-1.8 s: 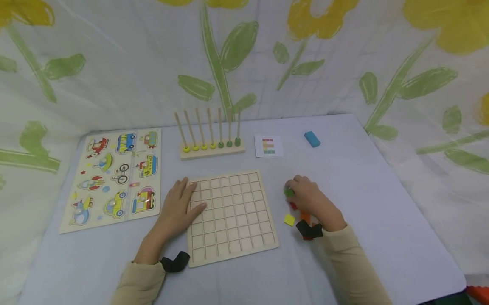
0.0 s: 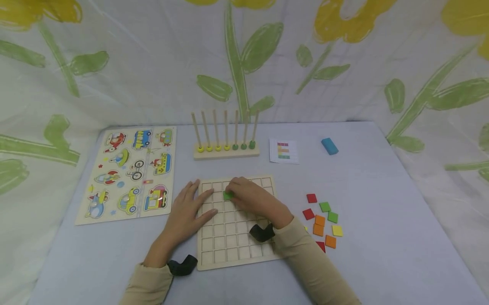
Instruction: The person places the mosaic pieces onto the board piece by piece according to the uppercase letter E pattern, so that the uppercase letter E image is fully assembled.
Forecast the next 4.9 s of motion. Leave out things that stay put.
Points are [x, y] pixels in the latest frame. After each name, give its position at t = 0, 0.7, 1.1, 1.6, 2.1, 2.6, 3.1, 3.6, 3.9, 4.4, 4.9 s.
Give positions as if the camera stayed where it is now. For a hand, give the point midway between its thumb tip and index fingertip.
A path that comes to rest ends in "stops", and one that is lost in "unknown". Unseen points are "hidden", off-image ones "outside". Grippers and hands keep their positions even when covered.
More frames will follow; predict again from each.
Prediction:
red square tile: [312, 198] [312, 198] [312, 198] [312, 198] [310, 197] [286, 190] [244, 193] [237, 195] stops
right hand: [225, 197] [224, 196] [237, 192] [308, 198] [306, 199] [281, 192] [241, 195] [234, 196] [233, 196] [234, 196] [281, 197]

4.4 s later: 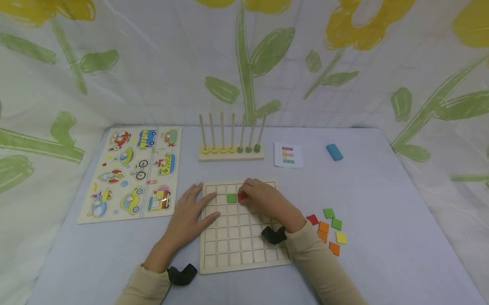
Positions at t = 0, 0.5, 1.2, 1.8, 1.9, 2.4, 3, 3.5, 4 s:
red square tile: [313, 219] [311, 218] [309, 215] [299, 207] [293, 203] [259, 195] [252, 197] stops
right hand: [238, 199] [285, 201] [304, 217] [296, 209] [290, 205] [256, 198] [249, 200] [249, 199] [286, 196]

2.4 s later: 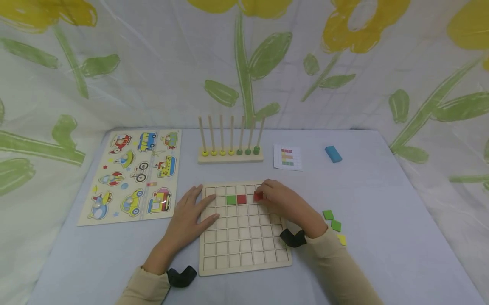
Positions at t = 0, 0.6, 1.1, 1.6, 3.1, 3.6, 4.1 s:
green square tile: [328, 215] [328, 215] [328, 215] hidden [319, 207] [281, 202] [251, 204]
right hand: [255, 200] [248, 201] [249, 201] [285, 197] [314, 209] [277, 203] [247, 207]

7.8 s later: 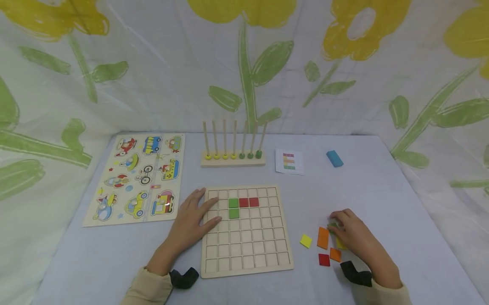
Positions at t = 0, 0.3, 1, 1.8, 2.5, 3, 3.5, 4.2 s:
green square tile: [333, 224] [334, 223] [314, 213] [240, 224] [233, 224] stops
right hand: [325, 225] [327, 226] [312, 217] [239, 226] [231, 227] [244, 220] [302, 225] [315, 232]

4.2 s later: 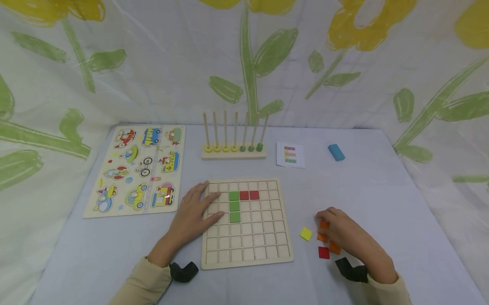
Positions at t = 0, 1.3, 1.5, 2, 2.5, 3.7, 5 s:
orange square tile: [324, 225] [324, 225] [326, 226] [327, 226] [313, 210] [246, 216] [246, 215]
right hand: [315, 226] [321, 223] [321, 229] [325, 229] [313, 215] [245, 218] [286, 215]

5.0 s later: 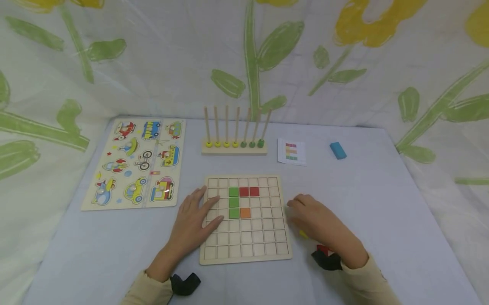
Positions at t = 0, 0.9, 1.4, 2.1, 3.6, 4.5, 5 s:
yellow square tile: hidden [341, 230] [340, 232] [310, 211] [255, 212] stops
right hand: [286, 213] [328, 231] [335, 236] [307, 216] [254, 214] [296, 225] [301, 231]

